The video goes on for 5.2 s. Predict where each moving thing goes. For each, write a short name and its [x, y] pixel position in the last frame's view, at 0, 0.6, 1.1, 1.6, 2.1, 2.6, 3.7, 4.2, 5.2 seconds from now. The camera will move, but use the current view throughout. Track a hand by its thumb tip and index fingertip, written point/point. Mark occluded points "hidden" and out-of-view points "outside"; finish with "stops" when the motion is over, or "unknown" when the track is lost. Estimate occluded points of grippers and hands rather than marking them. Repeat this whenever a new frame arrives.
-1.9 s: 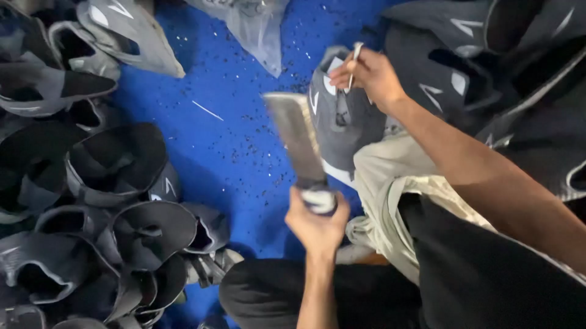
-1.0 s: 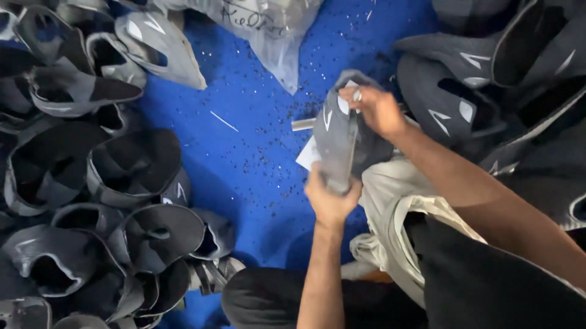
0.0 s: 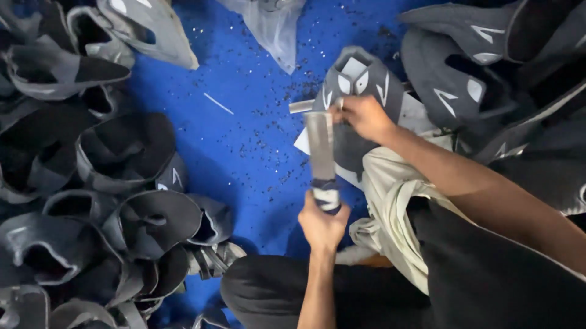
flat metal bar with wrapped handle: [323, 174] [327, 168] [332, 167] [333, 159] [339, 158] [391, 242] stops
thin metal hole punch: [341, 106] [346, 92] [344, 89] [343, 90] [343, 81] [409, 72] hidden hidden hidden
gray shoe upper with white markings: hidden hidden hidden hidden hidden hidden [395, 132] [361, 89] [366, 122]
left hand: [341, 197]/[324, 192] [345, 193]/[326, 189] [346, 190]/[328, 179] [348, 182]/[327, 176] [341, 165]/[323, 159] [314, 174]/[292, 162] [375, 169]/[368, 118] [315, 109]/[302, 109] [363, 173]/[370, 156]
right hand: [340, 112]/[332, 110] [341, 91]/[338, 95] [340, 98]/[337, 99] [342, 95]/[335, 92] [340, 88]/[335, 84] [398, 76]/[395, 64] [420, 110]/[404, 103] [379, 83]/[385, 51] [386, 118]/[384, 95]

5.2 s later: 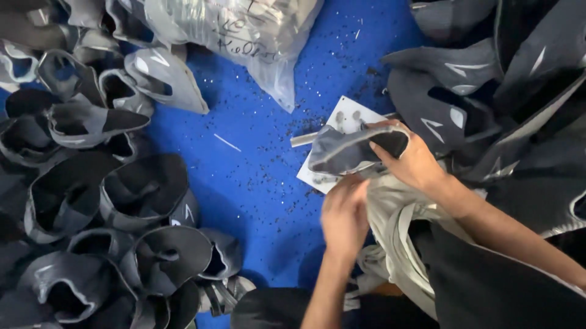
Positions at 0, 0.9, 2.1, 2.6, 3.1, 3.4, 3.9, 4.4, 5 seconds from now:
flat metal bar with wrapped handle: [352, 283] [352, 283] [336, 243] [343, 194] [304, 294] [335, 188] [331, 183] [348, 177] [341, 171]
thin metal hole punch: hidden hidden [357, 137] [359, 134] [358, 126] [365, 111] [362, 104] [359, 117] [361, 95]
gray shoe upper with white markings: [355, 151] [348, 137] [357, 141] stops
left hand: [359, 197]/[363, 182] [338, 185]/[348, 168] [364, 272]/[336, 256] [362, 221]/[343, 217] [353, 239]/[321, 237] [365, 217]/[346, 214] [361, 209]/[343, 202] [367, 203]/[346, 193] [363, 199]/[340, 190]
right hand: [374, 147]/[370, 127] [396, 176]/[372, 154] [357, 142]/[355, 143] [358, 140]/[352, 139] [358, 128]/[351, 132] [358, 118]/[353, 119] [356, 109]/[352, 109] [357, 119]/[348, 115] [355, 109]/[353, 102]

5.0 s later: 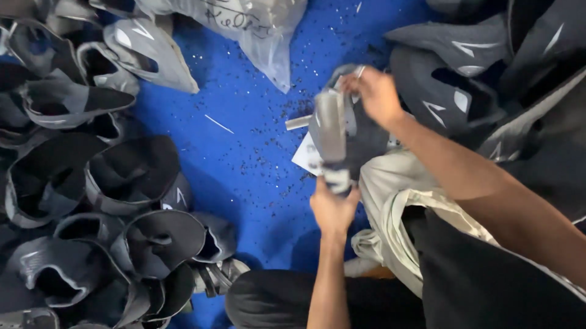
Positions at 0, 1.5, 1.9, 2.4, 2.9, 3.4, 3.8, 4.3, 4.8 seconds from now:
flat metal bar with wrapped handle: [334, 157] [288, 180] [316, 164] [313, 162] [322, 148] [333, 235] stops
thin metal hole punch: [357, 75] [336, 93] [335, 97] [329, 94] [358, 88] [388, 81] outside outside [400, 42]
gray shoe upper with white markings: [355, 123] [355, 123] [355, 123] [355, 123] [355, 123] [350, 117] [52, 94] hidden hidden
gray shoe upper with white markings: hidden hidden hidden hidden hidden outside outside [306, 143] [323, 42]
left hand: [356, 185]/[333, 176] [328, 201]/[309, 196] [337, 190]/[320, 186] [340, 186]/[317, 179] [338, 175]/[316, 164] [318, 146]/[296, 140] [235, 143]/[235, 146] [297, 156]/[285, 145] [286, 59]/[286, 47]
right hand: [351, 90]/[349, 83] [331, 95]/[325, 100] [333, 107]/[325, 101] [331, 107]/[328, 106] [329, 95]/[325, 88] [380, 81]/[378, 70] outside [367, 177]/[367, 164] [356, 24]/outside

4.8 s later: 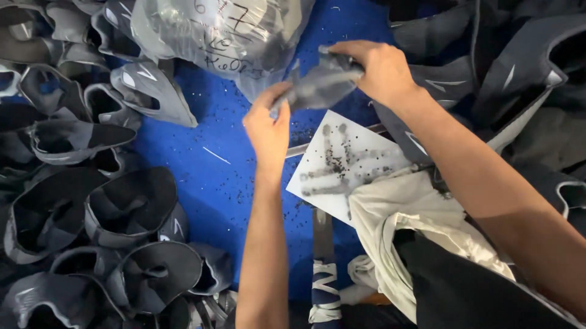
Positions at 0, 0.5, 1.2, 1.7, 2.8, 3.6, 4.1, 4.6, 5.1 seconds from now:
flat metal bar with wrapped handle: [324, 260] [324, 260] [324, 260] [327, 270] [288, 312] [313, 282] [275, 290] [310, 204] [321, 204]
thin metal hole punch: [384, 82] [363, 115] [374, 132] [348, 143] [349, 139] [346, 134] [348, 121] [350, 108] [359, 100]
gray shoe upper with white markings: [316, 84] [334, 123] [345, 152] stops
left hand: [284, 100]/[283, 90] [307, 162]/[318, 136] [342, 228]/[347, 200] [350, 303]/[321, 274] [347, 263]/[313, 267] [339, 229]/[325, 230] [347, 242]/[314, 239] [348, 226]/[325, 222] [352, 229]/[330, 217]
right hand: [344, 69]/[333, 48] [377, 122]/[350, 101] [371, 142]/[364, 135] [345, 149]/[342, 149] [346, 142]/[341, 144] [346, 141]/[341, 142] [345, 123]/[339, 125] [344, 107]/[341, 110] [355, 97]/[353, 107]

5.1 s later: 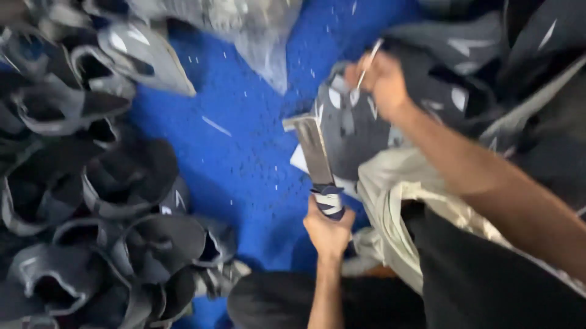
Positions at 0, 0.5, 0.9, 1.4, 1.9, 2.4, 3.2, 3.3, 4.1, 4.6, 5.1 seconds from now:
flat metal bar with wrapped handle: [321, 178] [273, 320] [300, 186] [302, 182] [315, 171] [316, 169] [331, 249] stops
thin metal hole punch: [367, 66] [332, 113] [338, 101] [338, 88] [336, 89] [334, 92] [382, 52] [417, 41] hidden hidden hidden
gray shoe upper with white markings: [455, 43] [455, 43] [455, 43] [455, 43] [455, 43] [455, 43] [455, 43] [455, 43] [316, 173] [323, 46] [345, 123]
left hand: [353, 205]/[330, 192] [329, 253]/[291, 252] [333, 210]/[315, 206] [333, 209]/[314, 205] [341, 198]/[323, 192] [346, 195]/[326, 187] [315, 266]/[300, 266] [300, 226]/[284, 220] [301, 183]/[297, 172] [297, 81]/[314, 43] [338, 174]/[348, 149]
right hand: [363, 61]/[361, 73] [330, 117]/[325, 119] [332, 103]/[328, 104] [332, 89]/[330, 91] [334, 91]/[330, 94] [332, 100]/[324, 98] [378, 68]/[370, 59] [408, 43]/[399, 42] [354, 202]/[340, 196] [354, 40]/[343, 9] [390, 160]/[368, 136]

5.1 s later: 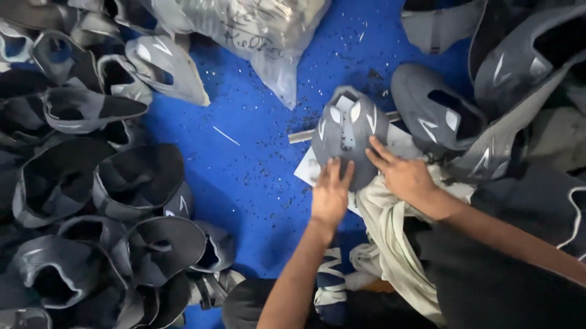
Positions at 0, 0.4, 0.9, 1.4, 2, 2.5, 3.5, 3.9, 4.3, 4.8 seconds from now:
flat metal bar with wrapped handle: [331, 256] [331, 256] [335, 233] [342, 188] [312, 250] [293, 273] [312, 172] [342, 171] [242, 251] [317, 190]
thin metal hole punch: hidden [380, 117] [356, 128] [358, 132] [355, 131] [359, 111] [360, 89] [366, 89] [338, 127] [340, 120]
left hand: [340, 185]/[350, 162] [359, 236]/[338, 207] [357, 270]/[326, 237] [357, 220]/[339, 209] [352, 200]/[327, 193] [349, 212]/[318, 210] [347, 198]/[326, 196] [361, 199]/[339, 190] [334, 252]/[304, 249] [341, 213]/[324, 213]
right hand: [389, 174]/[369, 150] [372, 123]/[368, 119] [354, 135]/[352, 136] [357, 142]/[350, 138] [358, 135]/[345, 133] [354, 117]/[347, 117] [355, 88]/[352, 92] [360, 92]/[359, 94] [334, 128]/[329, 130] [334, 120]/[330, 124]

